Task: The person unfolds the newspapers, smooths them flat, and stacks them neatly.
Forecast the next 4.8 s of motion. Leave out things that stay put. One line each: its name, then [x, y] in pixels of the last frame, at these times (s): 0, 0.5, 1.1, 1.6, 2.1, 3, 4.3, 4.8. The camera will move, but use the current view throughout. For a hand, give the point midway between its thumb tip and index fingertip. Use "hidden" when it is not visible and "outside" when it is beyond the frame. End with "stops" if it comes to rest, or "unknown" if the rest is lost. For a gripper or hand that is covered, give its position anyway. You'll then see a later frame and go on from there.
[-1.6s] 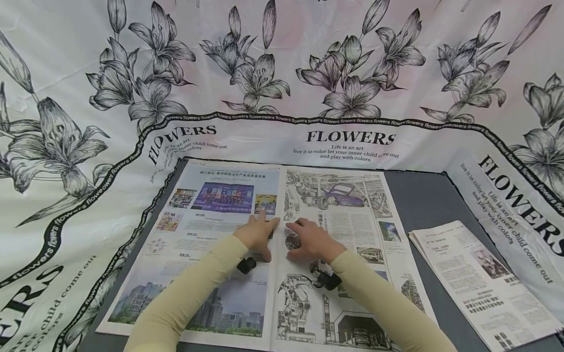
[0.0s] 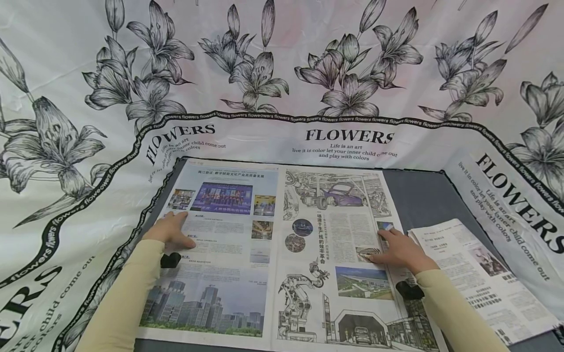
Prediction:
newspaper with red masthead and flower photos: [480, 278] [480, 278] [469, 279] [469, 280] hidden hidden [291, 226] [289, 231]
right hand: [377, 244] [381, 242] [471, 246] [505, 284] unknown

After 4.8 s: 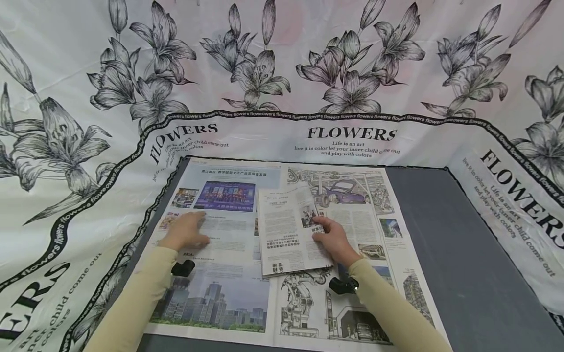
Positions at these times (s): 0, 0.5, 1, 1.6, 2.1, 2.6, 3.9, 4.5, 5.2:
newspaper with red masthead and flower photos: [292, 229] [292, 230] [291, 229] [291, 227] [289, 228] [290, 226] [293, 226] [313, 219] [317, 223]
left hand: [214, 224] [257, 217] [264, 220] [263, 221] [262, 221] [262, 222] [266, 232] stops
right hand: [317, 227] [317, 227] [317, 227] [318, 223] [290, 242] [265, 259] [320, 198] [383, 209] [391, 230]

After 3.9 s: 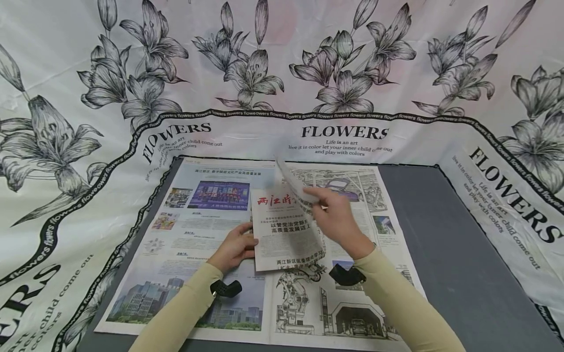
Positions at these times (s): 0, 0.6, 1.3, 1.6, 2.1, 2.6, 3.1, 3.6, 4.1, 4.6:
newspaper with red masthead and flower photos: [287, 225] [308, 218] [312, 221] [312, 220] [310, 214] [304, 216] [300, 233] [297, 229] [296, 219] [299, 218]
left hand: [261, 231] [260, 232] [262, 232] [260, 232] [265, 229] [269, 229] [242, 214] [252, 232] [257, 233] [261, 235]
right hand: [315, 197] [376, 206] [385, 227] [385, 224] [354, 220] [343, 229] [334, 234] [335, 223] [336, 204] [267, 250]

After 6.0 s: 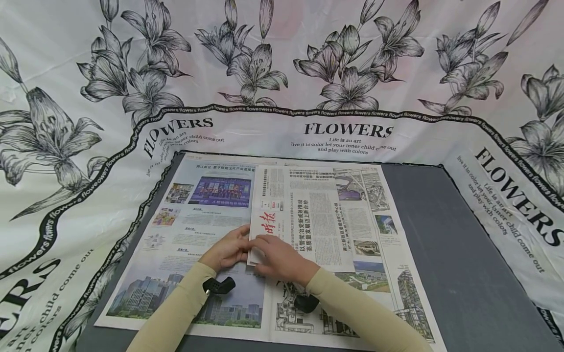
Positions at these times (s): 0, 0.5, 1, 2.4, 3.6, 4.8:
newspaper with red masthead and flower photos: [300, 217] [300, 216] [300, 216] [300, 205] [300, 210] [292, 227]
left hand: [263, 232] [263, 233] [262, 234] [217, 223] [217, 217] [209, 217]
right hand: [254, 255] [258, 248] [262, 243] [396, 208] [398, 228] [403, 211]

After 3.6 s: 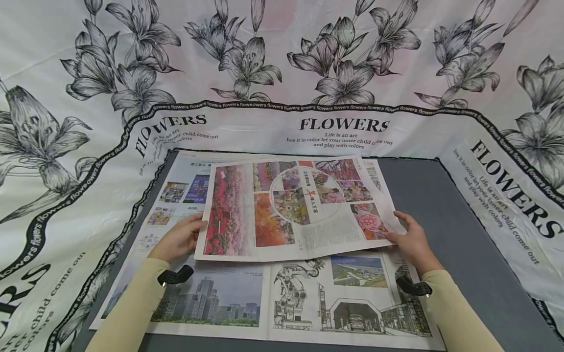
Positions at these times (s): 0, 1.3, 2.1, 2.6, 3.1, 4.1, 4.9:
newspaper with red masthead and flower photos: [297, 207] [289, 225] [287, 226] [285, 229] [284, 229] [277, 233] [262, 237]
left hand: [212, 216] [205, 216] [237, 183] [257, 181] [257, 182] [234, 179] [204, 224]
right hand: [395, 223] [400, 207] [396, 221] [363, 241] [326, 257] [335, 247] [335, 205]

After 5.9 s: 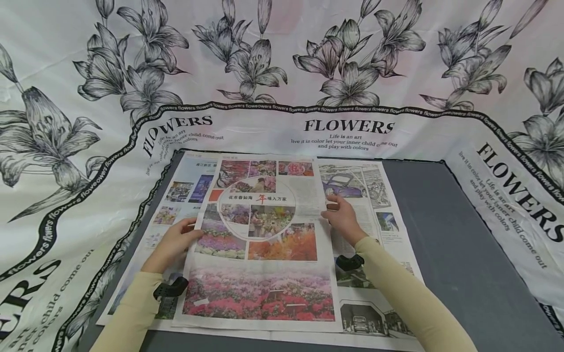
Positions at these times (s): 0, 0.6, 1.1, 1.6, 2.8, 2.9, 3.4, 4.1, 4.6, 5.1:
newspaper with red masthead and flower photos: [262, 235] [265, 237] [265, 238] [265, 238] [266, 238] [266, 238] [266, 237] [268, 238] [272, 240] [273, 235]
left hand: [207, 224] [211, 223] [209, 229] [206, 225] [206, 224] [206, 225] [207, 228] [211, 232] [212, 231] [197, 210]
right hand: [329, 204] [325, 199] [260, 226] [206, 259] [205, 251] [206, 251] [213, 242] [226, 238] [234, 218] [310, 172]

